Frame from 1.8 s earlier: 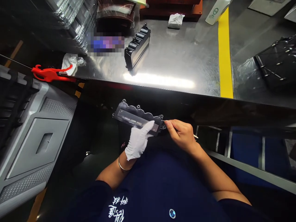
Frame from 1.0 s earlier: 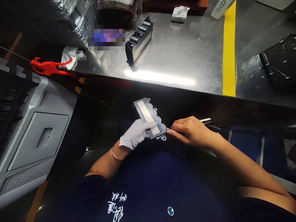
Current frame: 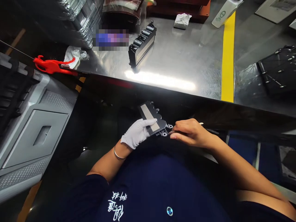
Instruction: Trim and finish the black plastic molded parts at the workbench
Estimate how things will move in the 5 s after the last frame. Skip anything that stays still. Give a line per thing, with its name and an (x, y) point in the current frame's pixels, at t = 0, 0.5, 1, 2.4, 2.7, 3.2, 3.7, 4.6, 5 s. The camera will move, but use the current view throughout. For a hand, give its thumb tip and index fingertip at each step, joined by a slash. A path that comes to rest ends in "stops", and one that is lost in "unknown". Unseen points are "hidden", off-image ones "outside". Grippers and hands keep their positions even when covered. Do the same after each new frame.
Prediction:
black plastic molded part: (154, 120) (169, 121) (162, 136) (164, 138) (161, 136) (164, 138) (162, 133) hidden hidden
slim metal trimming knife: (186, 128) (190, 127) (184, 129) (178, 138) (174, 131) (179, 138) (177, 133) (179, 124) (179, 124)
left hand: (156, 121)/(159, 119) (159, 123)/(161, 123) (162, 125)/(159, 131) (164, 125)/(157, 130) (162, 122)/(156, 128) (165, 127)/(160, 131) (164, 119)/(158, 126) unknown
right hand: (171, 139)/(174, 136) (168, 132)/(170, 116) (170, 127)/(166, 128) (176, 134)/(180, 145) (175, 132)/(174, 139) (181, 142)/(181, 148) (169, 138)/(178, 138) (177, 124)/(175, 128) (177, 124)/(175, 128)

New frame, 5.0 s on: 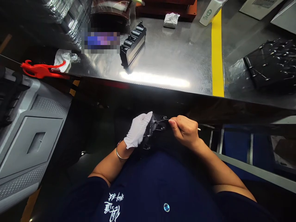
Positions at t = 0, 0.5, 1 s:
right hand: (171, 121)/(169, 126) (169, 123)/(169, 127) (169, 126)/(169, 133)

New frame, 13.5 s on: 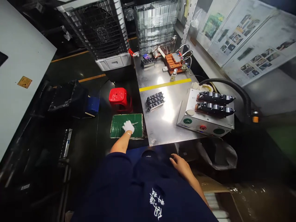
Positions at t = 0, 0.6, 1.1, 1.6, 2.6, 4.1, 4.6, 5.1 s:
slim metal trimming knife: (132, 125) (150, 133) (186, 140) (190, 125) (141, 108) (141, 124) (147, 125) (148, 133)
black plastic molded part: (156, 104) (156, 104) (156, 104) (165, 127) (147, 120) (139, 137) (139, 136) hidden
right hand: (171, 158)/(171, 156) (151, 137)/(150, 141) (181, 142)/(179, 147) (183, 127)/(183, 129) (143, 111)/(147, 112) (147, 122)/(152, 127) (151, 122)/(156, 127) (146, 131)/(153, 136)

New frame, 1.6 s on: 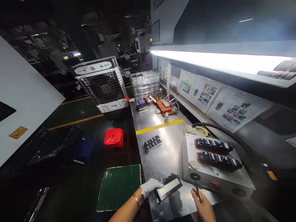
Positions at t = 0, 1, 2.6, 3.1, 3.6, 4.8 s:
slim metal trimming knife: (198, 192) (133, 189) outside outside outside outside
black plastic molded part: (168, 188) (144, 181) (134, 218) (134, 216) hidden (131, 216)
left hand: (165, 191)/(160, 193) (134, 221)/(134, 176) (119, 220)/outside outside unknown
right hand: (190, 190)/(190, 191) (138, 179)/(143, 176) (142, 201)/(150, 206) (147, 200)/(156, 206) outside outside

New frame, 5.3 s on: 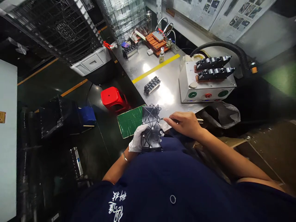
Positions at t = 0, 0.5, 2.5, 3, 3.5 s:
slim metal trimming knife: (179, 120) (172, 123) (157, 117) (161, 118) (165, 114)
black plastic molded part: (152, 128) (147, 128) hidden (138, 110) (136, 108)
right hand: (165, 119)/(170, 123) (159, 122)/(163, 125) (153, 116)/(152, 119) (148, 120)/(151, 113) (155, 113)/(159, 109)

